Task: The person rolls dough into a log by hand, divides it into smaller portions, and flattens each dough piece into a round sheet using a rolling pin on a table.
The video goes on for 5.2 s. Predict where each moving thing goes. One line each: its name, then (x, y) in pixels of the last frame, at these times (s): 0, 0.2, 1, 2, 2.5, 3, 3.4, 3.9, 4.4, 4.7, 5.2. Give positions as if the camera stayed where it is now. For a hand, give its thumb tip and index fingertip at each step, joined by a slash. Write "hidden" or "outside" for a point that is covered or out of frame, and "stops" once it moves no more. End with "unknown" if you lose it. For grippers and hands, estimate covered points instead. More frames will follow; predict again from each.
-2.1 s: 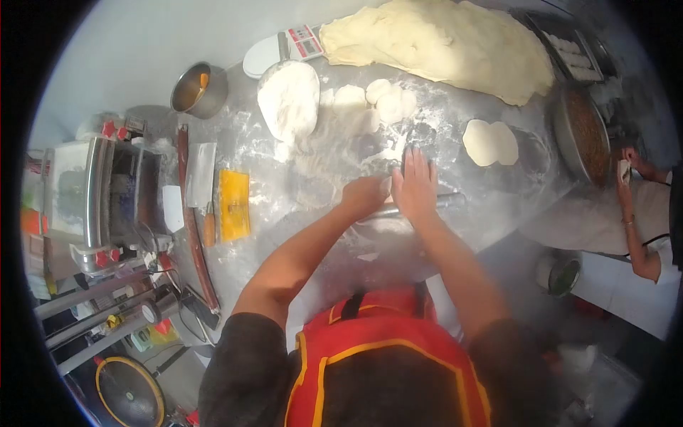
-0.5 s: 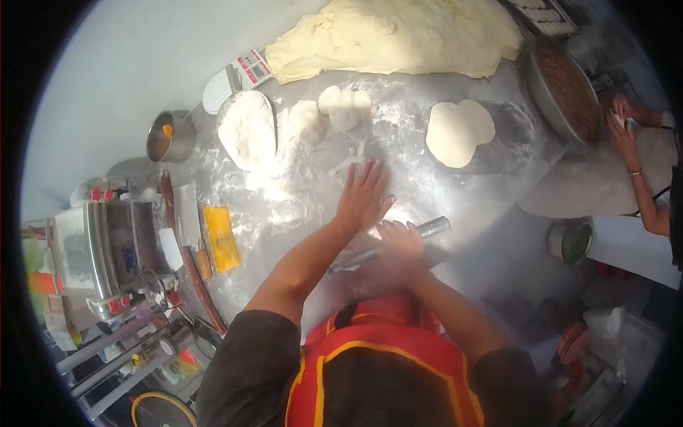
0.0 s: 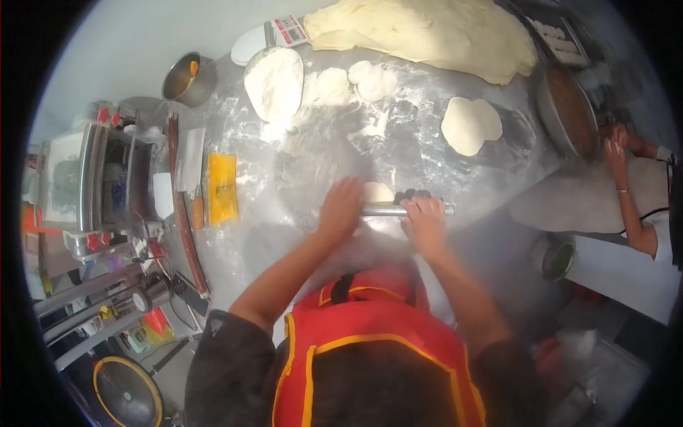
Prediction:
metal rolling pin: (393, 210) (379, 199) (382, 189) (393, 191) (393, 184) (388, 181) (391, 197) (389, 194) (390, 194) (385, 217) (394, 219)
round white dough piece: (377, 195) (377, 195) (378, 174) (373, 184) (372, 179) (370, 179) (367, 189) (366, 190) (366, 185) (357, 187) (378, 187)
left hand: (362, 206)/(361, 183) (354, 199)/(344, 174) (369, 176)/(362, 158) (373, 178)/(368, 171) (371, 172)/(365, 169) (371, 168)/(365, 161) (359, 174)/(357, 171) (363, 174)/(363, 170) (361, 170)/(360, 169) (352, 166)/(350, 163) (390, 171)/(387, 169)
right hand: (404, 222)/(404, 201) (399, 195)/(408, 170) (400, 203)/(401, 182) (384, 167)/(397, 148) (379, 161)/(390, 143) (378, 150)/(390, 134) (381, 178)/(391, 158) (378, 173)/(392, 154) (378, 169)/(391, 149) (381, 193)/(393, 173) (384, 221)/(394, 192)

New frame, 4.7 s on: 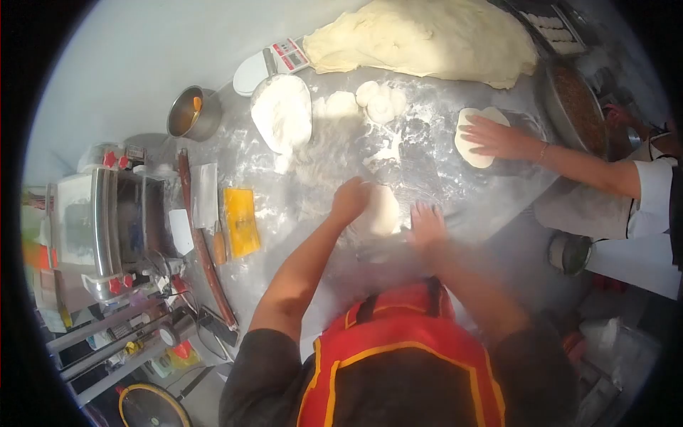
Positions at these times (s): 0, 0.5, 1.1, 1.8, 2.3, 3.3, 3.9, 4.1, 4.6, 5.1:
metal rolling pin: (408, 239) (417, 241) (416, 239) (417, 240) (415, 240) (394, 201) (427, 242) (425, 244) (416, 243) (420, 190)
round white dough piece: (377, 210) (397, 208) (479, 143) stops
round white dough piece: hidden hidden (368, 140) (384, 172) (395, 194) (395, 191) (395, 201) (393, 201) (347, 203) (399, 199)
left hand: (371, 191)/(367, 188) (408, 192)/(405, 190) (366, 143)/(363, 134) (415, 184)/(415, 159) (388, 203)/(388, 182) (379, 191)/(365, 163) (384, 187)/(383, 176) (384, 198)/(389, 188) (338, 200)/(335, 191) (402, 185)/(398, 180)
right hand: (402, 217)/(412, 195) (407, 243)/(414, 214) (409, 245)/(413, 222) (408, 248)/(410, 224) (431, 246)/(430, 228) (415, 194)/(423, 169) (441, 246)/(438, 226) (429, 246)/(431, 225) (428, 242)/(427, 218) (404, 158)/(415, 141)

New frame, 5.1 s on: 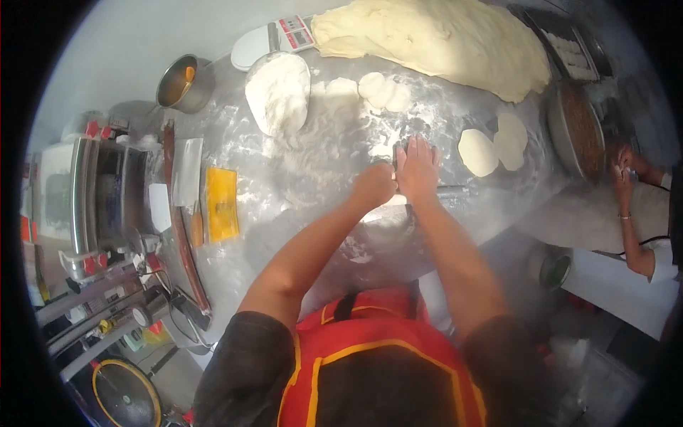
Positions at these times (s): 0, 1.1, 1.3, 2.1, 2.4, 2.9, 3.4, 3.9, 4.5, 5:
metal rolling pin: (412, 193) (396, 209) (400, 215) (399, 241) (403, 197) (403, 208) (410, 236) (408, 238) (410, 237) (415, 237)
round white dough piece: (388, 199) (378, 196) (376, 201) (370, 206) (380, 207) (378, 206) (473, 156) stops
round white dough piece: hidden hidden hidden hidden hidden hidden (394, 93) hidden hidden (406, 219)
left hand: (394, 186)/(390, 179) (381, 186)/(375, 179) (373, 197)/(369, 191) (366, 194)/(361, 185) (379, 191)/(377, 181) (372, 197)/(367, 195) (402, 103)/(405, 89) (382, 197)/(393, 179) (418, 169)/(416, 141) (404, 209)/(404, 196)
right hand: (400, 158)/(414, 142) (395, 195)/(408, 177) (394, 195)/(408, 176) (395, 221)/(407, 199) (386, 171)/(400, 150) (388, 188)/(401, 164) (403, 240)/(404, 216) (401, 240)/(404, 218) (398, 245)/(400, 222) (422, 235)/(430, 216)

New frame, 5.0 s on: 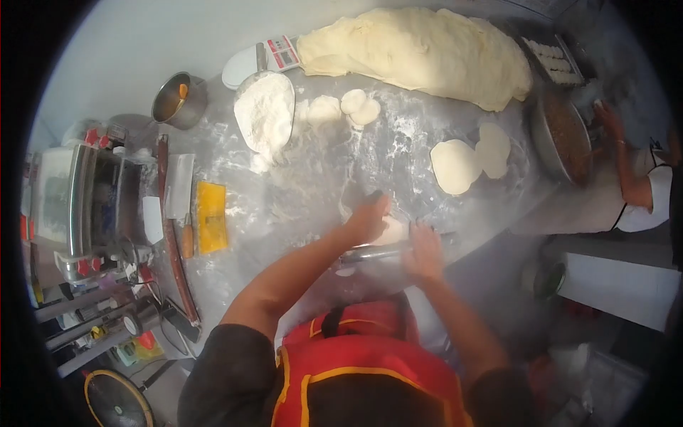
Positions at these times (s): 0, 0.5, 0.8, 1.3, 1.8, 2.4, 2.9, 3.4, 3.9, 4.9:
metal rolling pin: (398, 248) (397, 241) (394, 213) (383, 214) (386, 222) (383, 243) (383, 243) (383, 243) (384, 244) (388, 254)
round white dough piece: (388, 231) (375, 222) (376, 220) (369, 219) (363, 208) (358, 218) stops
left hand: (386, 220)/(386, 208) (374, 209)/(365, 204) (383, 204)/(376, 198) (373, 198)/(371, 187) (361, 199)/(356, 191) (343, 204)/(347, 197) (345, 201)/(343, 194) (342, 204)/(344, 201) (343, 201)/(339, 200) (348, 207)/(345, 195)
right hand: (405, 245)/(413, 226) (391, 226)/(403, 207) (381, 186)/(394, 168) (379, 195)/(393, 175) (379, 202)/(391, 182) (383, 238)/(391, 216) (383, 236)/(392, 215) (383, 236)/(392, 216) (383, 236)/(392, 216) (386, 254)/(395, 230)

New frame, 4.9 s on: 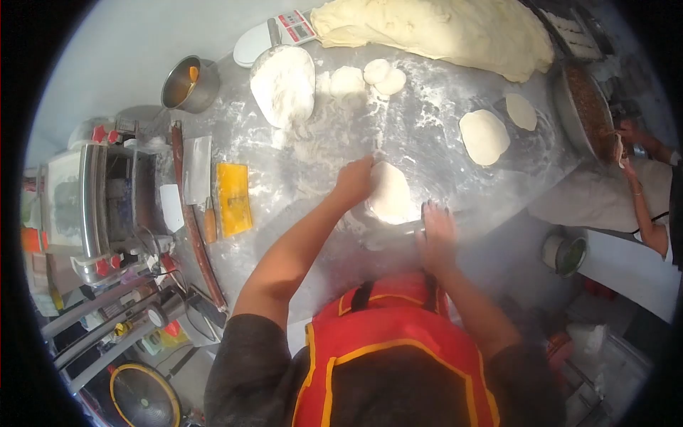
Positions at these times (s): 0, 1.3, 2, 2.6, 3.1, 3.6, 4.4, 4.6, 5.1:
metal rolling pin: (420, 227) (415, 178) (417, 217) (418, 219) (418, 232) (425, 225) (423, 224) (423, 224) (402, 215)
round white dough piece: (388, 193) (391, 193) (381, 192) (379, 196) (389, 196) (481, 138) stops
round white dough piece: hidden hidden hidden hidden hidden (397, 77) (393, 140) (392, 157) (388, 199)
left hand: (378, 180)/(374, 167) (397, 175)/(392, 168) (379, 177)/(374, 171) (369, 183)/(370, 182) (398, 185)/(402, 177) (398, 85)/(400, 79) (421, 175)/(419, 145) (428, 170)/(424, 140) (371, 212)/(362, 187)
right hand: (418, 228)/(427, 203) (397, 146)/(410, 127) (410, 209)/(420, 187) (412, 212)/(422, 188) (411, 240)/(415, 212) (416, 230)/(417, 206) (412, 230)/(414, 206) (410, 232)/(413, 209) (414, 228)/(418, 205)

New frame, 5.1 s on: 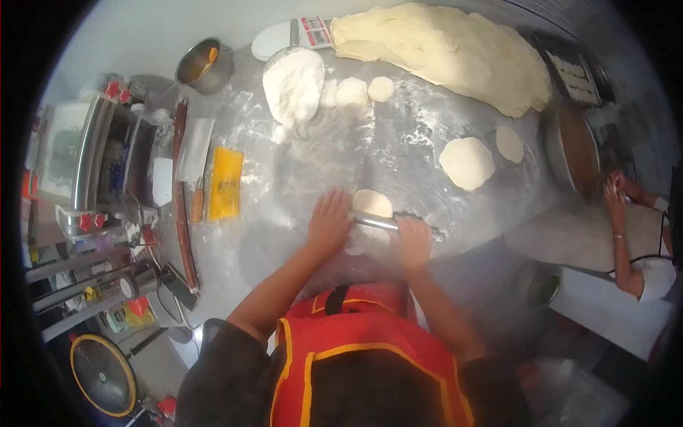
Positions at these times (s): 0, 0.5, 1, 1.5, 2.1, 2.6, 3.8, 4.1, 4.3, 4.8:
metal rolling pin: (383, 223) (395, 161) (380, 202) (400, 270) (392, 275) (381, 239) (366, 225) stops
round white dough piece: (371, 207) (386, 160) (377, 186) (398, 222) (371, 222) (357, 203) (352, 210) (348, 202) (351, 206) (345, 206)
left hand: (354, 216)/(349, 192) (390, 124)/(384, 95) (370, 186)/(363, 165) (403, 232)/(408, 218) (373, 246)/(387, 224) (368, 223)/(378, 204) (346, 200)/(343, 190) (348, 192)/(345, 186) (343, 198)/(342, 193) (338, 197)/(335, 193)
right hand: (393, 237)/(400, 216) (421, 143)/(438, 127) (395, 214)/(401, 196) (414, 287)/(417, 275) (409, 286)/(409, 275) (390, 247)/(393, 230) (367, 211)/(379, 190) (366, 204)/(380, 186) (363, 206)/(376, 186) (361, 203)/(375, 184)

